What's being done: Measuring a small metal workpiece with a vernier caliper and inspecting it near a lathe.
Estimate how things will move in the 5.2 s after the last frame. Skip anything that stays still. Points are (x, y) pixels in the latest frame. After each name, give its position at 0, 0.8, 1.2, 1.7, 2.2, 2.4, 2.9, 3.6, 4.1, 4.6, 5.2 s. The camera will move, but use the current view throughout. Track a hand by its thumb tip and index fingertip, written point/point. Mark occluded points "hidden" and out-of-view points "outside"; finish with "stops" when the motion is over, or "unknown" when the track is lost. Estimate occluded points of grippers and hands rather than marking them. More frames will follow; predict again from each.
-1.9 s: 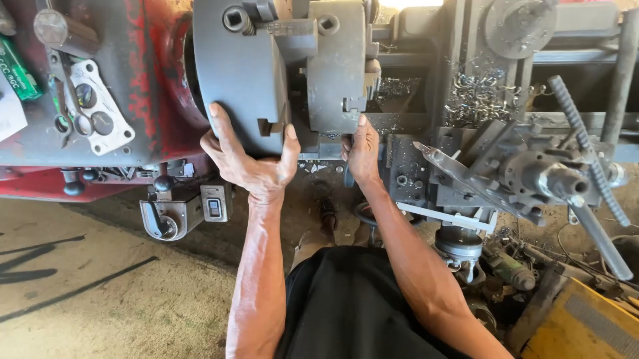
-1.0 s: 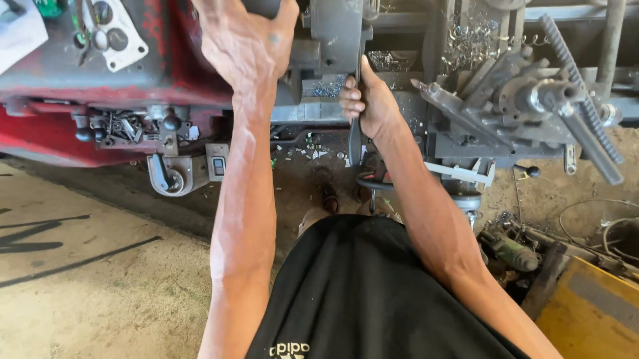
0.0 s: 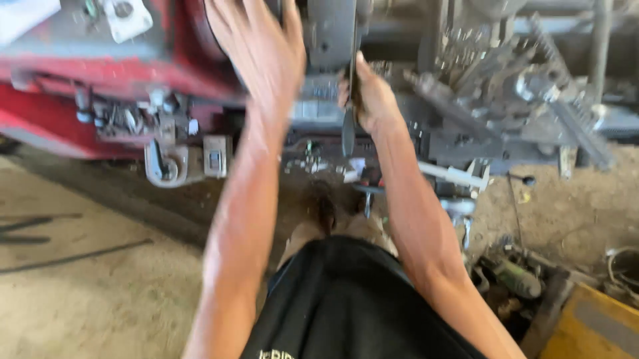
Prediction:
metal hand file with dark handle: (352, 78) (356, 65) (351, 66) (342, 171) (320, 228) (327, 194) (340, 149) (351, 104) (350, 94) (353, 85) (352, 71)
grey lathe chuck: (300, 22) (290, 42) stops
left hand: outside (349, 85)/(352, 89) (344, 92)/(351, 93) (336, 196)/(345, 189) (315, 260)/(320, 282) (321, 221)/(332, 247) (333, 175)/(351, 201) (345, 111)/(362, 138) (355, 100)/(368, 128) (363, 100)/(378, 128) (359, 84)/(375, 108)
right hand: (358, 52)/(343, 74) (350, 74)/(349, 96) (349, 77)/(344, 92) (343, 189)/(335, 200) (353, 65)/(345, 82) (353, 73)/(350, 100) (364, 108)/(356, 137) (359, 83)/(358, 114) (358, 84)/(364, 112) (355, 63)/(360, 99) (355, 36)/(370, 69)

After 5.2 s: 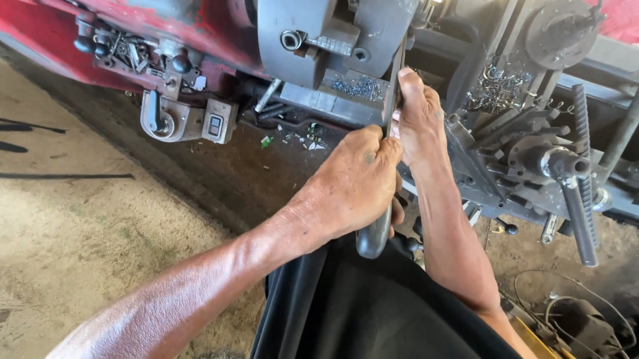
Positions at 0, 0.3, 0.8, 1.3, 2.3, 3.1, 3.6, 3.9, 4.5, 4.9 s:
metal hand file with dark handle: (389, 115) (393, 105) (400, 70) (404, 70) (379, 105) (376, 94) (375, 93) (371, 105) (375, 87) (374, 87)
left hand: (393, 142)/(401, 168) (402, 142)/(396, 156) (396, 149)/(393, 164) (408, 94)/(394, 129) (374, 112)/(376, 139) (377, 99)/(377, 125) (381, 96)/(381, 120) (374, 93)/(372, 94) (376, 90)/(378, 98) (375, 94)/(376, 89)
right hand: (403, 72)/(408, 112) (411, 57)/(412, 93) (407, 52)/(424, 92) (414, 52)/(400, 78) (388, 81)/(361, 97) (387, 69)/(364, 84) (386, 74)/(364, 86) (390, 93)/(375, 103) (384, 69)/(366, 82) (377, 59)/(359, 65)

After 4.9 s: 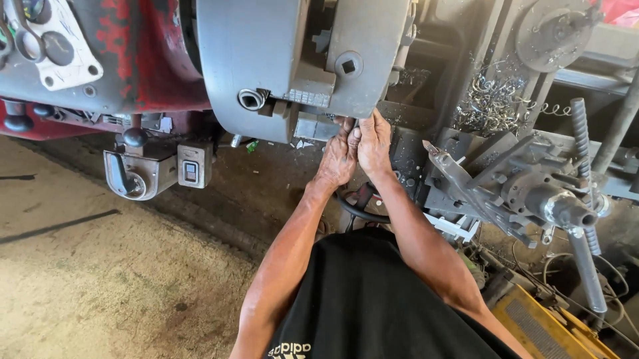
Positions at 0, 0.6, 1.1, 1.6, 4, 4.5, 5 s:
metal hand file with dark handle: (355, 128) (359, 146) (356, 135) (341, 221) hidden hidden hidden
grey lathe chuck: (295, 58) (295, 58) (295, 58) (295, 58) (295, 70) (295, 77) (295, 68)
left hand: (358, 130)/(358, 119) (370, 145)/(367, 151) (362, 128)/(366, 114) (338, 239)/(344, 220) (306, 94)/(196, 72) (305, 144)/(225, 123) (309, 137)/(237, 116)
right hand: (355, 109)/(336, 113) (359, 122)/(339, 139) (364, 127)/(350, 145) (342, 225)/(329, 233) (613, 239)/(630, 217) (629, 245)/(609, 234) (619, 245)/(598, 244)

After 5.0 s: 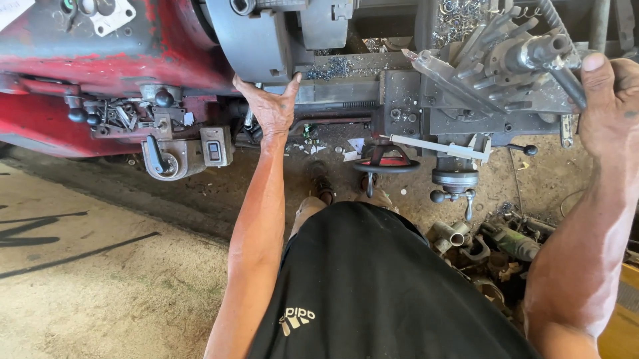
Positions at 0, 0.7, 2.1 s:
grey lathe chuck: (278, 28) (277, 40) outside
left hand: (300, 76)/(236, 72) (294, 74)/(241, 74) (240, 90)/(245, 75)
right hand: (596, 59)/(586, 80) (588, 52)/(587, 71) outside

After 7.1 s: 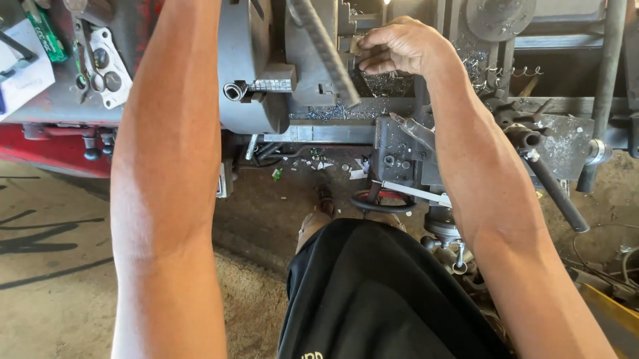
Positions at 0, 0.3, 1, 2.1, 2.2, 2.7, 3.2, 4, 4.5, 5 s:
small metal workpiece: (358, 46) (385, 26) (343, 211) (289, 228) (287, 227) (285, 230) (291, 235) (277, 238) (320, 235) (481, 258)
right hand: (360, 48)/(356, 50) (386, 28)/(381, 29) (350, 217)/(353, 191) (294, 238)/(300, 210) (291, 238)/(296, 211) (299, 233)/(295, 206) (306, 232)/(296, 212) (284, 238)/(275, 216) (330, 237)/(324, 214) (494, 268)/(484, 257)

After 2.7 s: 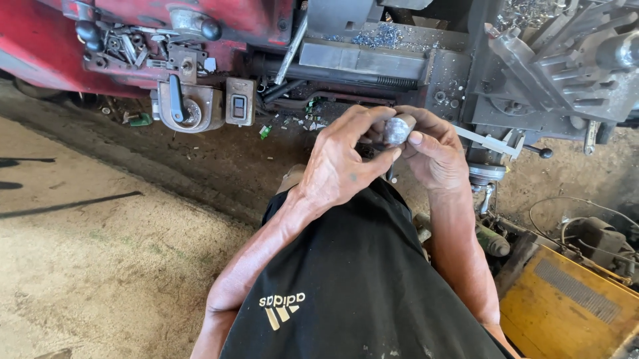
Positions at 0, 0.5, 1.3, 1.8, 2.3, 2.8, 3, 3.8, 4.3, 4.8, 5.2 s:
silver vernier caliper: (481, 141) (481, 141) (481, 141) (481, 141) (481, 141) (495, 148) (510, 158) (522, 183) (488, 179) (472, 188) (468, 197)
small metal workpiece: (397, 130) (399, 139) (385, 140) (428, 142) (558, 188) (596, 208) (598, 197) (536, 155) (528, 151) (516, 148) (515, 162)
left hand: (394, 146)/(392, 112) (390, 152)/(399, 125) (382, 153)/(382, 127) (428, 162)/(425, 124) (528, 166)/(518, 149) (476, 146)/(486, 143) (497, 165)/(508, 149) (516, 188)/(532, 174) (479, 186)/(497, 167) (467, 195)/(484, 175) (461, 203)/(479, 181)
right hand: (408, 137)/(397, 109) (406, 141)/(394, 118) (392, 141)/(378, 117) (433, 148)/(424, 123) (571, 196)/(561, 187) (608, 217)/(584, 193) (612, 207)/(585, 180) (551, 162)/(526, 138) (548, 155)/(511, 136) (534, 155)/(509, 131) (512, 178)/(522, 137)

